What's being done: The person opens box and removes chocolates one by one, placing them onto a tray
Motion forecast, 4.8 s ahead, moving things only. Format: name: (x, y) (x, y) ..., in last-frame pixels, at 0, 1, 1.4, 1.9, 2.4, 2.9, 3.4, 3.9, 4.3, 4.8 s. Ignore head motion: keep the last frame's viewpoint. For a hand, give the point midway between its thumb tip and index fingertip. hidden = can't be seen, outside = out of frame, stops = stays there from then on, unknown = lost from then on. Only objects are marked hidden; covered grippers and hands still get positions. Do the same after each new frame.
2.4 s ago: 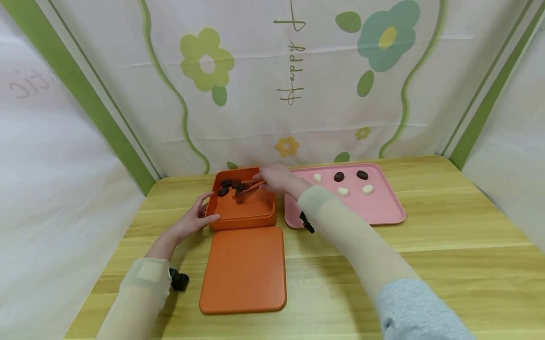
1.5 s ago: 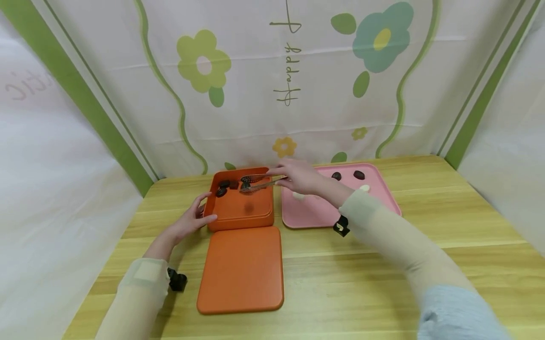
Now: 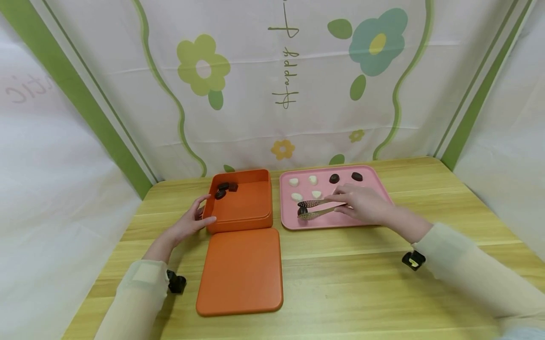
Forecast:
metal tongs: (322, 207) (320, 205) (315, 190) (299, 182) (277, 173) (261, 171) (251, 180) (247, 184) stops
right hand: (331, 207) (328, 206) (324, 192) (306, 182) (282, 173) (265, 171) (256, 179) (251, 182) stops

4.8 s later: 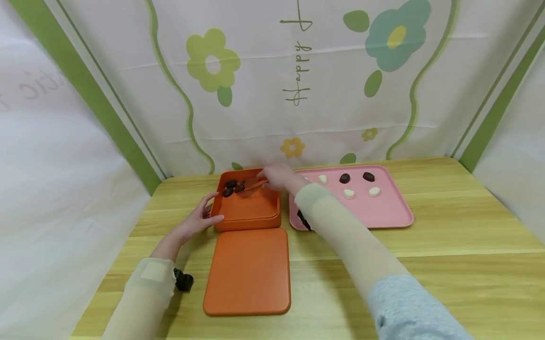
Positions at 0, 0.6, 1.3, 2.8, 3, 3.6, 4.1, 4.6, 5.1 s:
metal tongs: (254, 185) (250, 187) (253, 187) (320, 188) (334, 190) (354, 203) (355, 209) (356, 205) (338, 193)
square brown chocolate: (240, 187) (238, 190) (241, 191) (296, 191) (309, 194) (330, 207) (331, 212) stops
right hand: (259, 183) (257, 184) (261, 183) (330, 186) (345, 190) (368, 205) (366, 211) (365, 206) (348, 194)

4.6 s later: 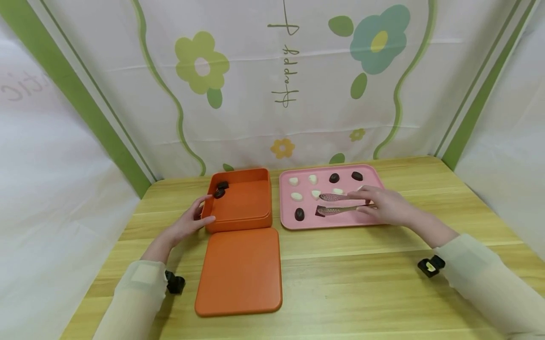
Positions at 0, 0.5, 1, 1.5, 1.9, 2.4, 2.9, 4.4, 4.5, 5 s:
metal tongs: (344, 203) (326, 192) (305, 183) (287, 177) (276, 175) (259, 173) (245, 184) (235, 191) (235, 191) (230, 195)
right hand: (353, 204) (336, 192) (315, 183) (294, 177) (282, 174) (265, 173) (252, 181) (240, 188) (240, 189) (235, 194)

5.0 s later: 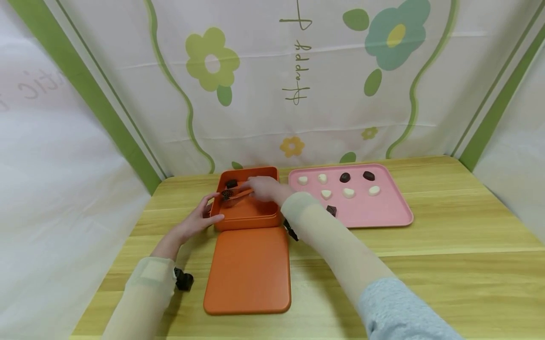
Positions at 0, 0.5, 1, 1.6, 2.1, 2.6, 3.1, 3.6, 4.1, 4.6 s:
metal tongs: (238, 194) (239, 194) (246, 186) (263, 176) (289, 176) (326, 182) (357, 183) (376, 196) (379, 207) (377, 201)
oval dark chocolate: (226, 196) (227, 197) (234, 191) (247, 177) (271, 177) (306, 184) (334, 183) (354, 196) (355, 209) (354, 211)
right hand: (244, 192) (244, 193) (250, 184) (270, 175) (298, 174) (337, 181) (370, 182) (389, 197) (389, 208) (390, 204)

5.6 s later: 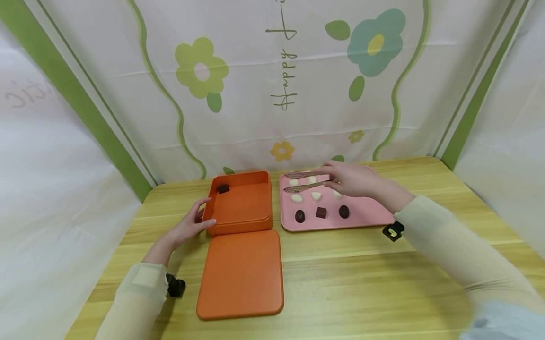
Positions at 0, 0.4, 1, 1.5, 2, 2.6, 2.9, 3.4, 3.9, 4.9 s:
metal tongs: (308, 180) (285, 176) (257, 177) (245, 184) (240, 184) (240, 186) (239, 187) (232, 191) (233, 190) (260, 177)
rectangular dark chocolate: (223, 189) (223, 189) (223, 189) (223, 189) (223, 189) (223, 189) (223, 189) (222, 191) (223, 193) (244, 181)
right hand: (318, 181) (291, 177) (264, 176) (251, 181) (246, 182) (246, 183) (246, 183) (239, 188) (239, 187) (265, 175)

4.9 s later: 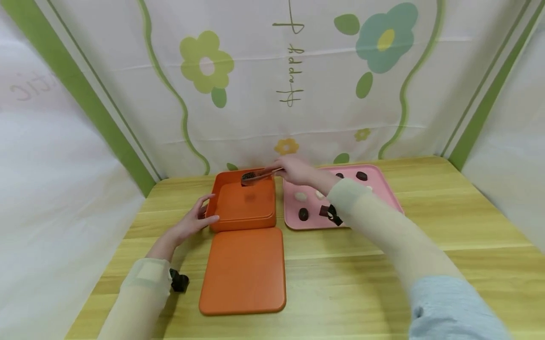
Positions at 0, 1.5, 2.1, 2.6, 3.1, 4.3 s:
metal tongs: (264, 175) (370, 186) (402, 198) (404, 208) (404, 206) (423, 198)
rectangular dark chocolate: (248, 178) (343, 187) (374, 199) (377, 209) stops
right hand: (269, 172) (385, 186) (419, 200) (419, 210) (420, 209) (436, 208)

